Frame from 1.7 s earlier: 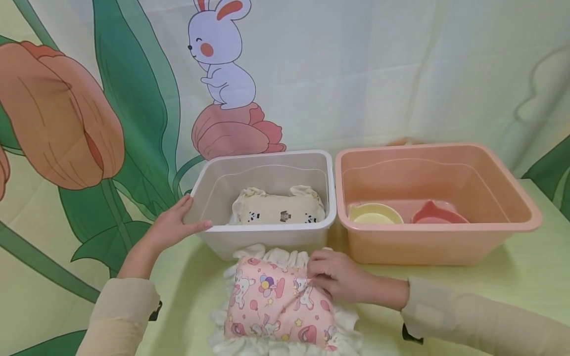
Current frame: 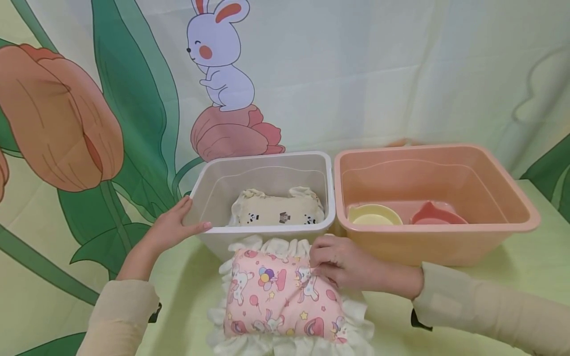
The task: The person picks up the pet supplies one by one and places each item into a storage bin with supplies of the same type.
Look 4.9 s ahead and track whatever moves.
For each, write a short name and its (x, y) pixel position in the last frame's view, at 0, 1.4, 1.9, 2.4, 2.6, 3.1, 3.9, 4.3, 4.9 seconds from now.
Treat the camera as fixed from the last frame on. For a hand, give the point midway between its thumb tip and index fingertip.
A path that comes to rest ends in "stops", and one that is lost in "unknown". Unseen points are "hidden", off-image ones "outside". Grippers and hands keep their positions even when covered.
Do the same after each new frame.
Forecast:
pink patterned pillow with white ruffles: (283, 295) (285, 288) (281, 280) (283, 267) (283, 262) (282, 253) (280, 235) (277, 228) (277, 216)
right hand: (306, 260) (307, 251) (307, 243) (308, 233) (308, 227) (305, 219) (302, 205) (301, 198) (300, 189)

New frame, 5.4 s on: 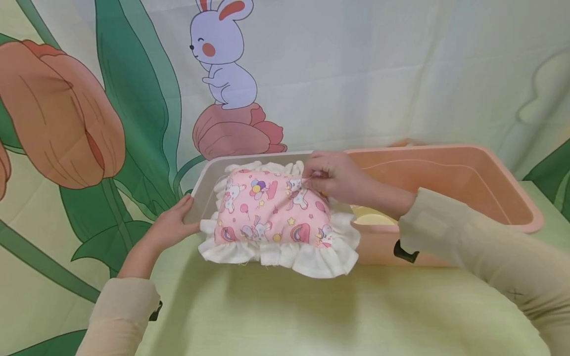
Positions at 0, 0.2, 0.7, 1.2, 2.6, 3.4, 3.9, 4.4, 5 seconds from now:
pink patterned pillow with white ruffles: (274, 210) (272, 206) (270, 199) (269, 191) (269, 176) stops
right hand: (298, 183) (296, 181) (293, 174) (292, 168) (290, 155) (286, 155) (283, 152) (281, 152) (280, 157)

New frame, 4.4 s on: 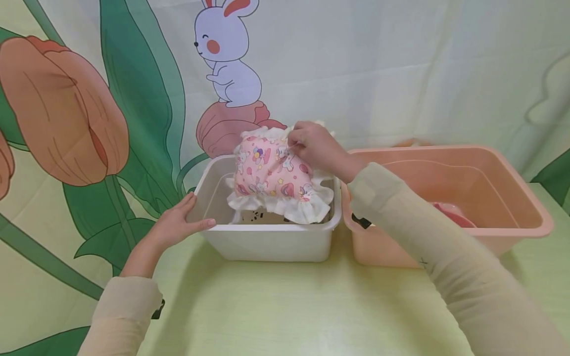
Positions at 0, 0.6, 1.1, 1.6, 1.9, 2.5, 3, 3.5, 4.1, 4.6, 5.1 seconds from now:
pink patterned pillow with white ruffles: (274, 172) (275, 175) (275, 179) (274, 182) (274, 183) (274, 173) (269, 181) (266, 191) (267, 198) (271, 201) (273, 203)
right hand: (285, 152) (284, 156) (284, 159) (282, 162) (283, 161) (277, 155) (274, 162) (273, 171) (275, 178) (277, 183) (280, 187)

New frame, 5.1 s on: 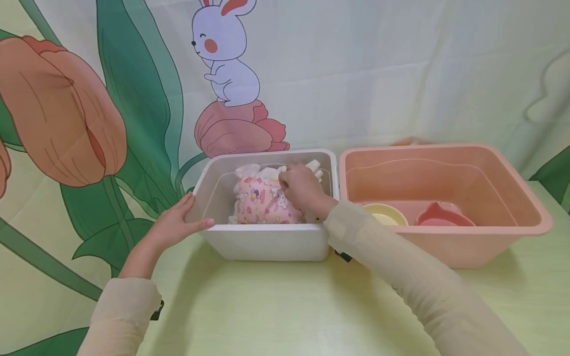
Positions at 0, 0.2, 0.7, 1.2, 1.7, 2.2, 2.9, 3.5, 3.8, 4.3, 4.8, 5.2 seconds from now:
right hand: (279, 187) (280, 188) (283, 190) (286, 193) (283, 192) (275, 193) (273, 198) (271, 201) (271, 203) (271, 202) (272, 196) (276, 192)

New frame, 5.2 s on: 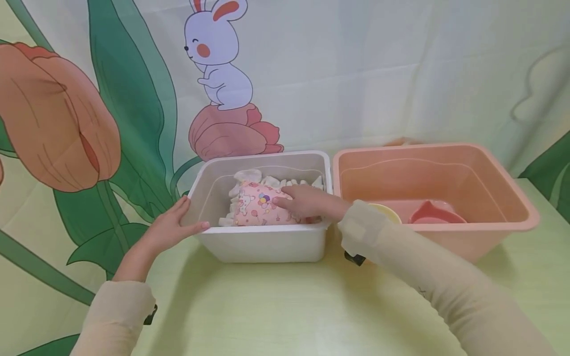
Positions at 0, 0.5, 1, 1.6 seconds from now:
left hand: (202, 206) (203, 205) (206, 197) (222, 181)
right hand: (271, 193) (285, 179) (298, 173) (321, 162)

